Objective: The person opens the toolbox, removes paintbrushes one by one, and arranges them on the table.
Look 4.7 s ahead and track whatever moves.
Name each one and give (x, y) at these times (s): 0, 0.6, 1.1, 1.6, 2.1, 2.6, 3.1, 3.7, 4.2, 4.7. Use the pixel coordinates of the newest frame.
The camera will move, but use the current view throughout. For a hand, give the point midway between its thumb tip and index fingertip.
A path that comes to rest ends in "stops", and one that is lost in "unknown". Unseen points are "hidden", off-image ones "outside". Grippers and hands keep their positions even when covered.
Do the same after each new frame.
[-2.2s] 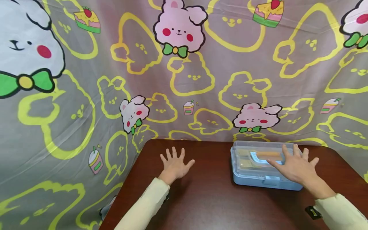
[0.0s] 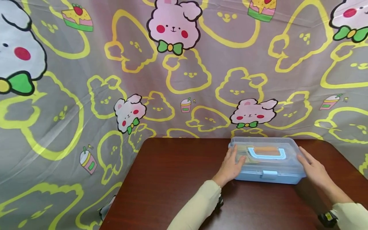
blue plastic toolbox with clear lid: (266, 160) (261, 164) (255, 165) (250, 166) (244, 168) (237, 169) (229, 171) (222, 172) (215, 172) (208, 172)
right hand: (301, 151) (296, 156) (289, 157) (283, 158) (276, 160) (268, 161) (260, 163) (252, 164) (245, 164) (237, 164)

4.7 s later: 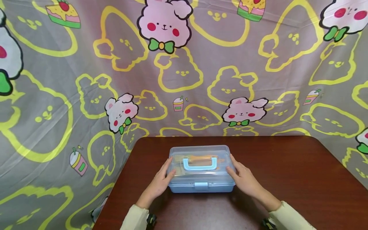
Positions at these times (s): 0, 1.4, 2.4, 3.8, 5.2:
blue plastic toolbox with clear lid: (201, 169) (188, 171) stops
left hand: (174, 164) (161, 165) stops
right hand: (229, 161) (216, 165) (213, 177) (195, 194) (190, 192)

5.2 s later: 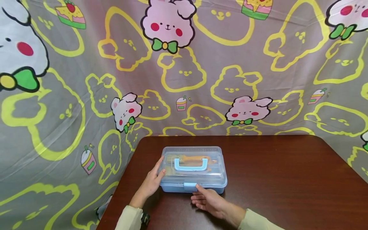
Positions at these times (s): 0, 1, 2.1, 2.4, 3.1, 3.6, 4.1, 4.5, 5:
right hand: (194, 191) (193, 190) (194, 191) (194, 191) (194, 196) (194, 197) (199, 201) (209, 200) (221, 182)

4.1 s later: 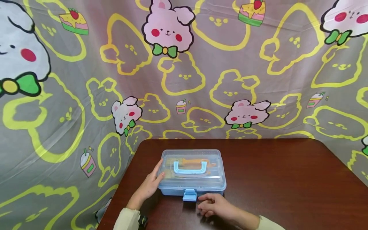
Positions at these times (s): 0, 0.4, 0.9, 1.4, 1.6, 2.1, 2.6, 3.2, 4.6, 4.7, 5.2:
right hand: (198, 204) (208, 203) (220, 184) (221, 177) (220, 176) (220, 176) (220, 179) (221, 179) (221, 181) (220, 182) (221, 175)

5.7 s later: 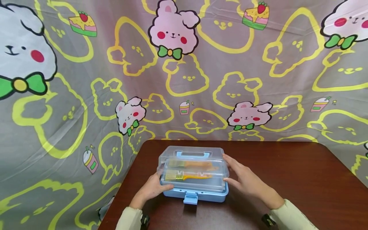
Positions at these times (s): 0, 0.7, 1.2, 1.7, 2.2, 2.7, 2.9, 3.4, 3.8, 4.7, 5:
right hand: (223, 169) (223, 162) (223, 155) (223, 147) (224, 139) (226, 137) (226, 138) (227, 140) (226, 140) (225, 142) (225, 145)

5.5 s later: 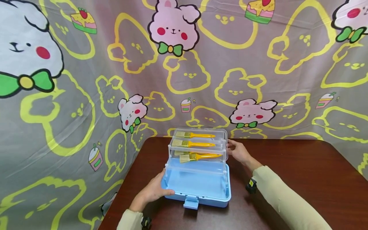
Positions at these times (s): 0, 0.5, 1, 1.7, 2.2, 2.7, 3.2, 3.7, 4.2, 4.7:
right hand: (227, 145) (227, 147) (226, 150) (226, 152) (227, 151) (227, 150) (218, 154) (208, 158) (206, 161) (206, 162)

